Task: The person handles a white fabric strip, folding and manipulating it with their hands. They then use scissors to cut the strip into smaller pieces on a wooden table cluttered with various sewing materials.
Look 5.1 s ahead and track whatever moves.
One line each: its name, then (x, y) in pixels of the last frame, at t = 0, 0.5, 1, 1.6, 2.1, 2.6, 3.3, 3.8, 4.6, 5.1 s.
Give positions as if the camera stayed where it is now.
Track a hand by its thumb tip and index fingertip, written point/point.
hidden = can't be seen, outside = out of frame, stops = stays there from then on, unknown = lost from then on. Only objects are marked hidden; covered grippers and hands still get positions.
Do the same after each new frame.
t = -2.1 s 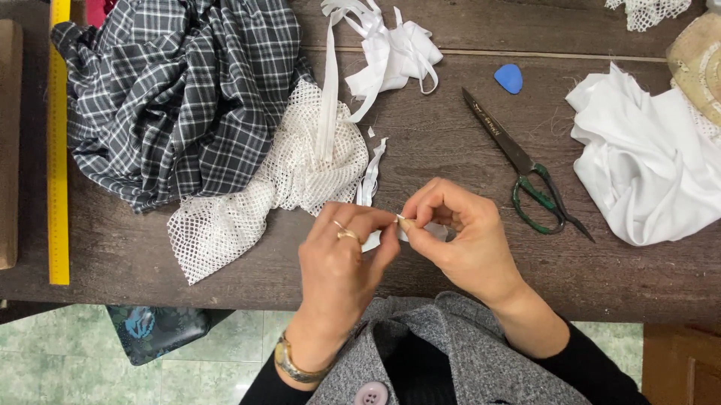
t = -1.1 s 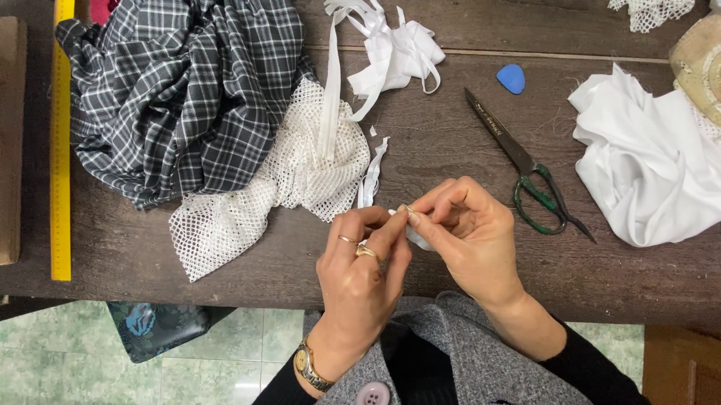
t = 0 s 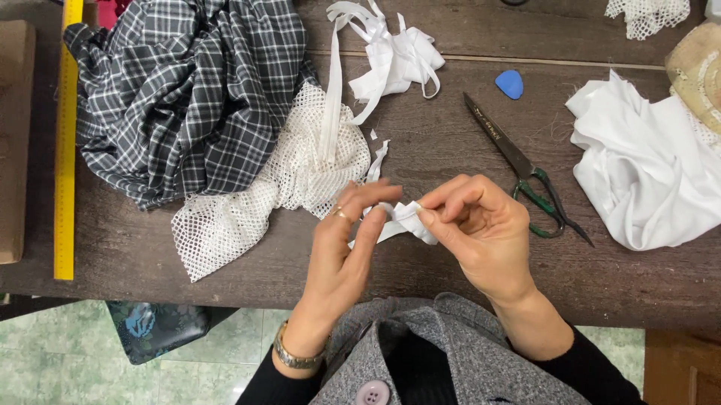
white fabric strip: (403, 220) (410, 222) (408, 224) (412, 230) (408, 227) (409, 225) (410, 235) stops
left hand: (380, 210)/(398, 196) (397, 215)/(401, 212) (401, 212)/(398, 209) (408, 224)/(405, 211) (399, 221)/(398, 212) (403, 227)/(403, 219) (404, 230)/(404, 222) (406, 227)/(407, 218) (406, 232)/(406, 222) (402, 230)/(402, 222)
right hand: (422, 215)/(446, 222) (419, 216)/(444, 223) (414, 220)/(438, 228) (417, 225)/(436, 238) (413, 228)/(410, 218) (415, 226)/(410, 226) (414, 232)/(413, 227) (420, 222)/(421, 222) (414, 230)/(415, 228) (416, 232)/(414, 233)

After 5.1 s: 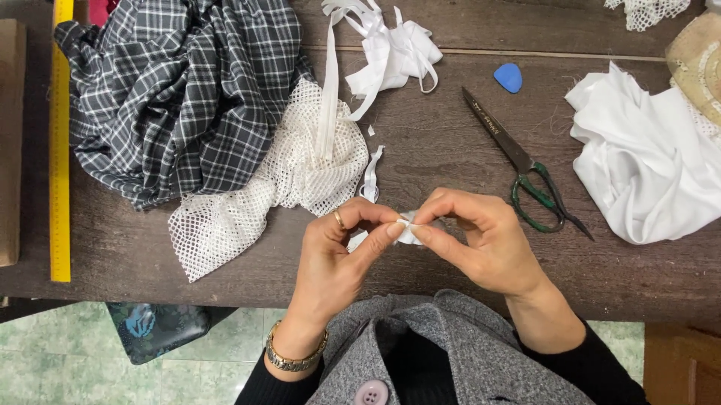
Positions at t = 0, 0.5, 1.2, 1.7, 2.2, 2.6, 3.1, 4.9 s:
white fabric strip: (407, 230) (408, 228) (406, 230) (395, 226) (394, 235) (346, 271) outside hidden
left hand: (401, 227)/(400, 220) (403, 229)/(402, 221) (402, 229)/(404, 224) (383, 217)/(387, 218) (380, 226)/(388, 236) (322, 258)/(330, 265) outside unknown
right hand: (415, 230)/(413, 230) (416, 226)/(413, 230) (412, 229)/(411, 223) (412, 231)/(404, 219) (404, 233)/(405, 236) (356, 278)/(354, 276) outside (520, 196)/(535, 172)

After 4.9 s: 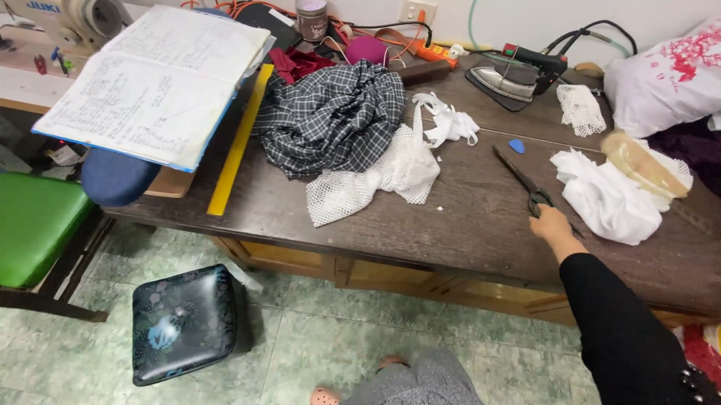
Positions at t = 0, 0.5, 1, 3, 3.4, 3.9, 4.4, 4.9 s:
green-handled scissors: (533, 191) (533, 188) (510, 196) outside outside outside outside outside
right hand: (530, 217)/(537, 205) (547, 216)/(548, 195) (511, 222)/(515, 205) outside outside outside outside outside

